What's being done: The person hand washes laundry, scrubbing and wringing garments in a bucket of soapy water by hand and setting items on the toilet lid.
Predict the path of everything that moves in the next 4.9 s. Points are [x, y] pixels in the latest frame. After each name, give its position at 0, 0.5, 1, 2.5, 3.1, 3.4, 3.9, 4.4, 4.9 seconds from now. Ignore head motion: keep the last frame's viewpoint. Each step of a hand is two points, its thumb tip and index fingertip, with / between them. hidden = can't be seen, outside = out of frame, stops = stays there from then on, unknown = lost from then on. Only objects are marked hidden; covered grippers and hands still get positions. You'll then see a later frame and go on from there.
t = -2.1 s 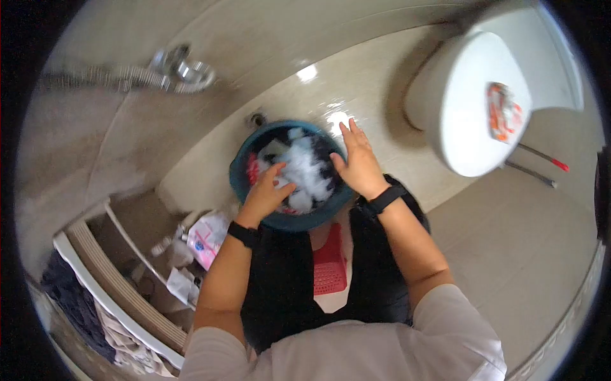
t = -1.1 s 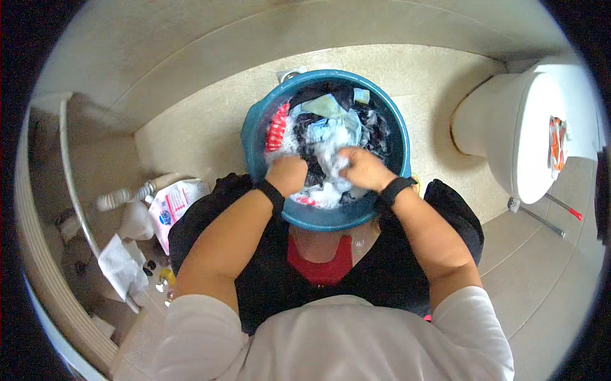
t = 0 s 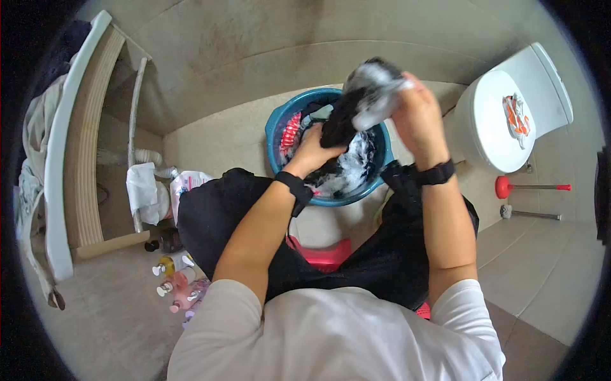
black garment: [355, 107] [329, 154] [334, 166] [351, 139] [329, 139] [347, 157] [340, 165] [357, 143] [334, 138]
left hand: [341, 144]/[330, 125] [318, 131]/[329, 135] [325, 137]/[328, 137] [341, 150]/[331, 106] [327, 115]/[343, 118] [346, 128]/[355, 133] [339, 120]/[347, 124] [355, 156]/[351, 137] [323, 98]/[341, 113]
right hand: [396, 79]/[384, 71] [315, 150]/[321, 151] [331, 144]/[330, 138] [368, 120]/[360, 113] [321, 130]/[324, 119] [347, 115]/[346, 121] [336, 118]/[339, 121] [376, 111]/[366, 117] [341, 150]/[347, 147]

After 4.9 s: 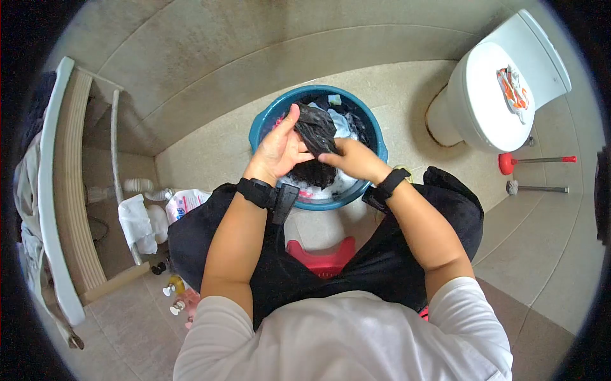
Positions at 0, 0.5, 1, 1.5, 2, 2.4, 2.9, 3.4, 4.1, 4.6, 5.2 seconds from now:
black garment: [315, 143] [325, 145] [322, 145] [334, 168] [314, 149] [331, 156] [326, 127] [320, 130] [330, 134] [319, 143] [341, 152]
left hand: [294, 104]/[318, 115] [319, 134]/[321, 104] [296, 122]/[301, 111] [327, 128]/[337, 131] [319, 129]/[333, 127] [329, 129]/[330, 126] [248, 111]/[250, 109] [250, 102]/[247, 93] [272, 153]/[273, 130] [284, 105]/[298, 107] [336, 125]/[342, 127]
right hand: [324, 154]/[332, 149] [339, 122]/[338, 124] [353, 138]/[350, 125] [321, 117]/[324, 123] [297, 141]/[312, 140] [347, 116]/[350, 112] [389, 113]/[394, 92] [386, 115]/[383, 113] [388, 98]/[374, 95] [349, 129]/[343, 117] [333, 112]/[328, 114]

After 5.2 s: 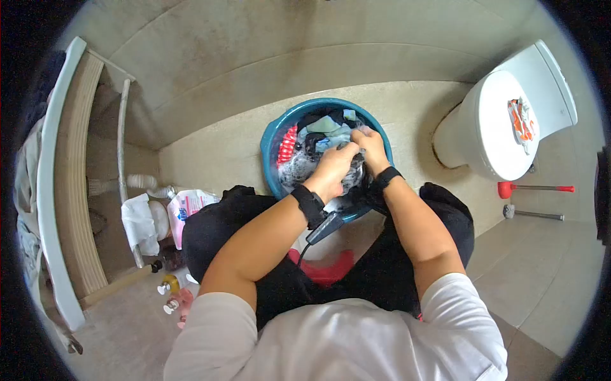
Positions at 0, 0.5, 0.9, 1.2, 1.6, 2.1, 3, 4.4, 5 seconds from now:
black garment: [355, 171] [346, 190] [333, 185] [346, 187] [341, 180] [339, 170] [347, 154] [328, 170] [332, 167]
left hand: [355, 145]/[359, 147] [340, 139]/[352, 142] [332, 134]/[341, 131] [345, 143]/[356, 145] [330, 138]/[339, 140] [319, 115]/[344, 129] [337, 131]/[340, 131] [326, 138]/[335, 135] [325, 132]/[330, 128]
right hand: [351, 130]/[346, 131] [330, 139]/[337, 145] [331, 147]/[332, 141] [343, 131]/[344, 140] [339, 148]/[339, 138] [345, 122]/[346, 120] [351, 120]/[347, 130] [315, 149]/[322, 139] [320, 152]/[319, 141]

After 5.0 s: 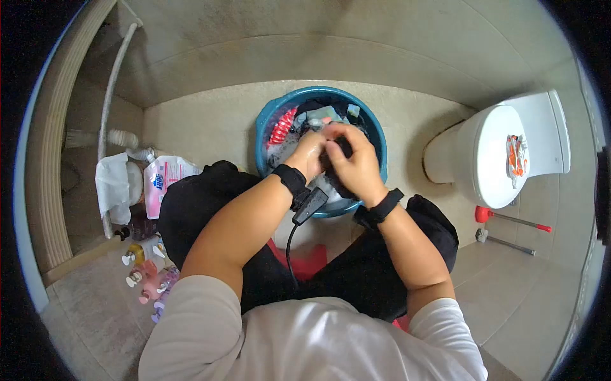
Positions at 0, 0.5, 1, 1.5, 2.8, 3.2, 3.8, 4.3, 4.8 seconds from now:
black garment: [335, 160] [343, 153] [364, 146] [335, 141] [323, 138] [342, 157] [381, 124] [312, 157] [311, 159]
left hand: [334, 123]/[339, 120] [340, 112]/[350, 119] [351, 133]/[349, 122] [296, 78]/[305, 84] [350, 128]/[360, 133] [335, 95]/[361, 122] [348, 148]/[345, 133] [309, 162]/[310, 152] [309, 157]/[304, 153]
right hand: [329, 142]/[331, 130] [356, 126]/[358, 128] [399, 115]/[387, 123] [367, 144]/[370, 123] [331, 133]/[337, 140] [347, 137]/[355, 119] [412, 116]/[420, 108] [319, 164]/[315, 147] [313, 162]/[312, 155]

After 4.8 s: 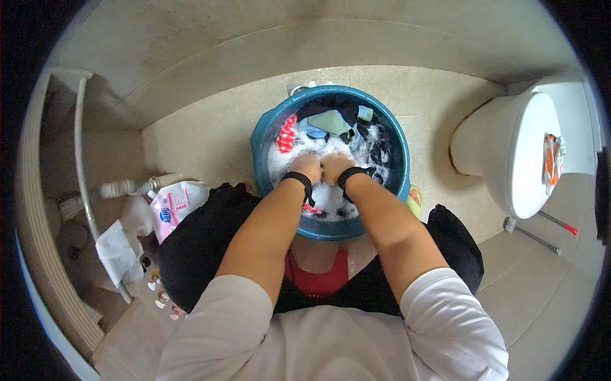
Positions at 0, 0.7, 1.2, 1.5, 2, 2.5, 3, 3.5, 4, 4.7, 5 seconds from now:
black garment: [322, 170] [333, 168] [338, 168] [341, 168] [376, 200] [376, 197] [361, 168] [366, 190] [351, 237] [351, 218] [362, 208]
left hand: [320, 168]/[314, 163] [322, 174]/[322, 162] [322, 170]/[319, 168] [310, 141]/[317, 160] [363, 186]/[379, 192] [355, 165]/[374, 180] [349, 135]/[355, 137] [375, 192]/[365, 184] [357, 262]/[356, 265] [348, 242]/[347, 241] [355, 233]/[356, 229]
right hand: [325, 174]/[323, 165] [343, 173]/[339, 156] [331, 168]/[334, 166] [347, 162]/[350, 138] [425, 161]/[403, 158] [402, 164]/[391, 161] [379, 140]/[373, 144] [366, 153]/[350, 159] [329, 224]/[329, 219] [336, 199]/[340, 192] [364, 185]/[356, 182]

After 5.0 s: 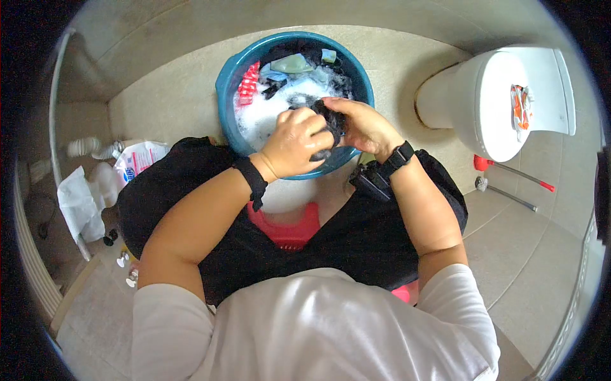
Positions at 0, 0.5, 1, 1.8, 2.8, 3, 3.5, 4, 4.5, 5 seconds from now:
black garment: [327, 124] [330, 121] [330, 119] [294, 107] [310, 119] [311, 116] [295, 103] [299, 110] [284, 96] [284, 98]
left hand: [321, 154]/[322, 146] [328, 146]/[328, 136] [326, 145]/[327, 134] [300, 104]/[295, 92] [314, 115]/[313, 102] [316, 109]/[312, 97] [295, 92]/[290, 81] [301, 98]/[296, 88] [276, 72]/[270, 67] [276, 73]/[271, 68]
right hand: [327, 99]/[319, 100] [330, 92]/[325, 89] [342, 86]/[323, 89] [342, 172]/[332, 152] [343, 228]/[344, 204] [332, 215]/[336, 193] [380, 186]/[385, 166] [340, 199]/[342, 181] [346, 101]/[338, 110] [387, 110]/[346, 116]

